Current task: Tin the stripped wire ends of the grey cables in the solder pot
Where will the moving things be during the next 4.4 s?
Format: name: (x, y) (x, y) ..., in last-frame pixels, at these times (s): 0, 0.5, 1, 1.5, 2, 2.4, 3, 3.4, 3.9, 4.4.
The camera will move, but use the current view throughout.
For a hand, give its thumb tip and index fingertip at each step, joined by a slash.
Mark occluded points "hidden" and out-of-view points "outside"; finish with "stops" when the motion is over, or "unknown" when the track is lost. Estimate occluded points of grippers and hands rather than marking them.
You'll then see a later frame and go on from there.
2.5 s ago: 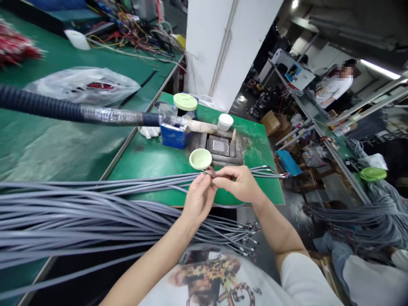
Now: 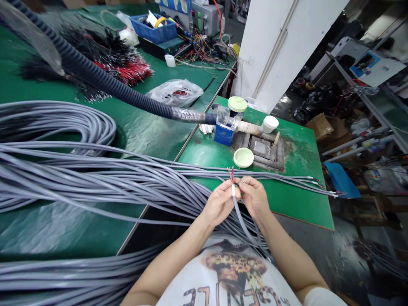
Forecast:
grey cable with stripped wire ends: (237, 208) (250, 208) (245, 200) (268, 189) (284, 152) (279, 153) (287, 146) (292, 141) (287, 141) (283, 193)
left hand: (233, 189)/(239, 181) (245, 193)/(247, 184) (237, 183)/(240, 176) (247, 176)/(250, 175) (231, 185)/(235, 179) (231, 186)/(235, 182) (231, 186)/(235, 182) (231, 186)/(234, 182) (231, 186)/(235, 182) (239, 189)/(244, 189)
right hand: (241, 184)/(243, 188) (243, 176)/(244, 180) (255, 187)/(247, 181) (258, 182)/(252, 177) (262, 145)/(258, 146) (253, 147)/(250, 150) (264, 140)/(260, 141) (276, 134)/(274, 135) (272, 136)/(271, 138) (268, 182)/(262, 177)

